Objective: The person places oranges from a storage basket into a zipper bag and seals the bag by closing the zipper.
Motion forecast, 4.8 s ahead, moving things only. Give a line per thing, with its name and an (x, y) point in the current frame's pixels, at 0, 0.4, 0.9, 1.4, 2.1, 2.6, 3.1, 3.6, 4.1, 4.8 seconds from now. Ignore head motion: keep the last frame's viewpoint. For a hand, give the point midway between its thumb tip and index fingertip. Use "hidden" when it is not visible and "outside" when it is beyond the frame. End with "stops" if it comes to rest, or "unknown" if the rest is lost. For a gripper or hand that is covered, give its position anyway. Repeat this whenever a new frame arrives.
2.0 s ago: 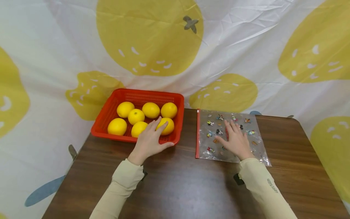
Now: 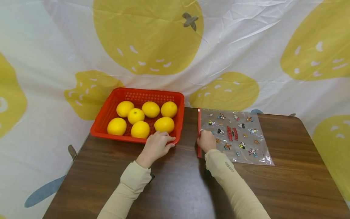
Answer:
clear zipper bag with cartoon prints: (232, 136) (232, 136) (232, 135) (233, 134) (228, 132) (227, 133) (224, 136) (228, 135) (228, 139) (221, 137)
left hand: (177, 140) (177, 140) (177, 140) (177, 140) (197, 127) (202, 130) (197, 131) (196, 126) (198, 129) (159, 121)
right hand: (201, 137) (203, 135) (207, 132) (213, 131) (216, 134) (219, 133) (234, 128) (246, 119) (235, 123) (226, 124)

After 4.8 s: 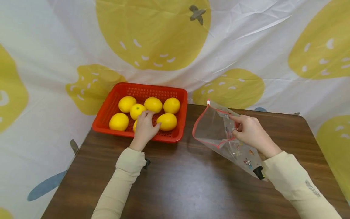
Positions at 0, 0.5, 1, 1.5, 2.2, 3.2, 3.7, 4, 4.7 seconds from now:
yellow orange: (139, 126) (143, 126) (143, 126) (144, 126) (146, 122) (163, 115) (183, 119) (196, 121) (203, 128)
left hand: (161, 118) (150, 119) (151, 121) (152, 121) (153, 118) (165, 113) (182, 116) (195, 118) (204, 124)

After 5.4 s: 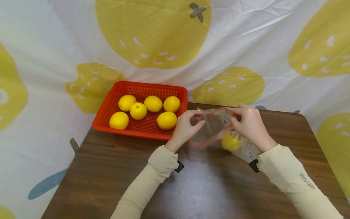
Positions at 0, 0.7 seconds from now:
yellow orange: (231, 141) (243, 145)
left hand: (204, 118) (167, 108)
right hand: (229, 112) (237, 111)

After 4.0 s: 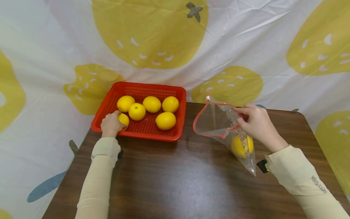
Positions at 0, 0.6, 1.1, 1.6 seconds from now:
yellow orange: (120, 122) (121, 117) (120, 115) (127, 108)
left hand: (128, 118) (127, 114) (127, 112) (134, 106)

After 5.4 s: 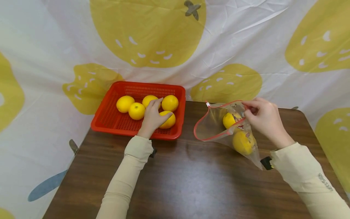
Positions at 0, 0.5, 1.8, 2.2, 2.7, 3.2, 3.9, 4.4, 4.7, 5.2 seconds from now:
yellow orange: (166, 120) (166, 119) (166, 119) (166, 119) (167, 120) (167, 120) (169, 116) (174, 115) (181, 116) (202, 123)
left hand: (170, 106) (172, 115) (171, 117) (170, 117) (171, 118) (171, 118) (171, 114) (176, 113) (182, 114) (201, 120)

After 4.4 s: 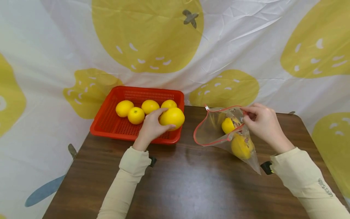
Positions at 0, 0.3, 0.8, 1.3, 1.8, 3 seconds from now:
yellow orange: (172, 119) (180, 120) (201, 127) (207, 127) (206, 128) hidden
left hand: (174, 116) (181, 118) (199, 123) (207, 124) (206, 125) unknown

